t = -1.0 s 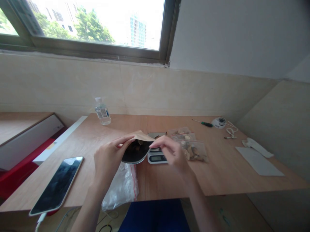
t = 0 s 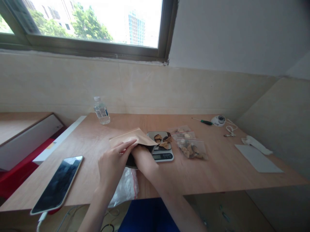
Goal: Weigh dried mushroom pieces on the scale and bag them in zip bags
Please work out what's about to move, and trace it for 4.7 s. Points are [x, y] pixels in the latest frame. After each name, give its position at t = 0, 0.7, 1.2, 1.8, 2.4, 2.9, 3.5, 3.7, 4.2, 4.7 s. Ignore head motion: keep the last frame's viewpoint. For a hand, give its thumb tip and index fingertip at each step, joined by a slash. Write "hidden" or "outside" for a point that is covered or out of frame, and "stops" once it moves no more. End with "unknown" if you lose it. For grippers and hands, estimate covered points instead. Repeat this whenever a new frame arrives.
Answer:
brown paper pouch with red label: [132, 140] [124, 129] stops
stack of clear zip bags: [125, 187] [125, 187] [125, 187] [125, 187] [125, 187] [122, 167] stops
single clear zip bag: hidden hidden hidden hidden hidden hidden hidden [128, 166] [132, 164] [156, 172]
curled dried mushroom piece: hidden [167, 132] [170, 134] [157, 136] [151, 139] stops
left hand: [133, 144]/[135, 140] [116, 117]/[111, 108] [121, 142]/[124, 136] [129, 158]/[132, 155] [129, 175]/[127, 168] [132, 172]/[131, 177] [131, 171]/[132, 164] [133, 173]/[132, 162] [133, 167]/[131, 160] [128, 170]/[127, 162]
right hand: [133, 147]/[127, 148] [166, 130]/[163, 130] [169, 135]/[164, 132] [158, 133]/[156, 133] [162, 148]/[157, 150] [143, 174]/[138, 174] [138, 170]/[134, 173] [141, 167]/[137, 169] [135, 166]/[136, 167] [161, 172]/[162, 174]

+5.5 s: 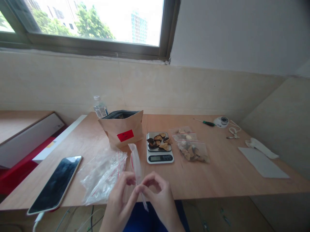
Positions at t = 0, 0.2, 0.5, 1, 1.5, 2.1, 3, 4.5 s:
brown paper pouch with red label: [123, 130] [123, 130] [123, 130] [123, 130] [123, 130] [123, 130] [123, 131] [128, 139]
single clear zip bag: [137, 171] [141, 179] [129, 170] [87, 157] [54, 143] [63, 136] [62, 138] [71, 167]
left hand: [136, 185]/[137, 185] [138, 187]/[137, 194] [115, 181]/[116, 190] [77, 147]/[71, 164] [102, 110]/[94, 102] [115, 116]/[113, 116] [115, 117]/[113, 117] [123, 145]/[124, 145]
right hand: [139, 184]/[142, 187] [136, 185]/[140, 186] [148, 167]/[148, 173] [150, 142]/[148, 141] [170, 130]/[166, 128] [170, 132]/[164, 132] [170, 133]/[167, 132] unknown

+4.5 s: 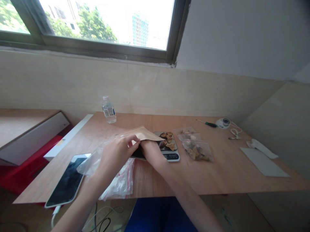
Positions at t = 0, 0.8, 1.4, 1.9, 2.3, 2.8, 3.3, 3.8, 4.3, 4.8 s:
brown paper pouch with red label: [139, 137] [132, 126] stops
single clear zip bag: [93, 161] [114, 142] [137, 147] [141, 157] [135, 160] [137, 177] [139, 170] [147, 161] [163, 178] [157, 177]
dark flat dried mushroom piece: hidden [176, 137] [182, 144] [169, 134] [166, 140] [169, 161] [192, 165] [194, 166] [204, 162] [204, 162]
tan and dark dried mushroom piece: hidden hidden [158, 139] [155, 131] [145, 135] [148, 141] [147, 140] [161, 139] stops
left hand: [138, 142]/[137, 142] [122, 116]/[120, 112] [159, 139]/[157, 137] [154, 133]/[153, 133] [145, 136]/[143, 137] [154, 153]/[154, 152] [149, 143]/[146, 142] [155, 136]/[153, 134] [151, 151]/[153, 154] [144, 160]/[149, 164]

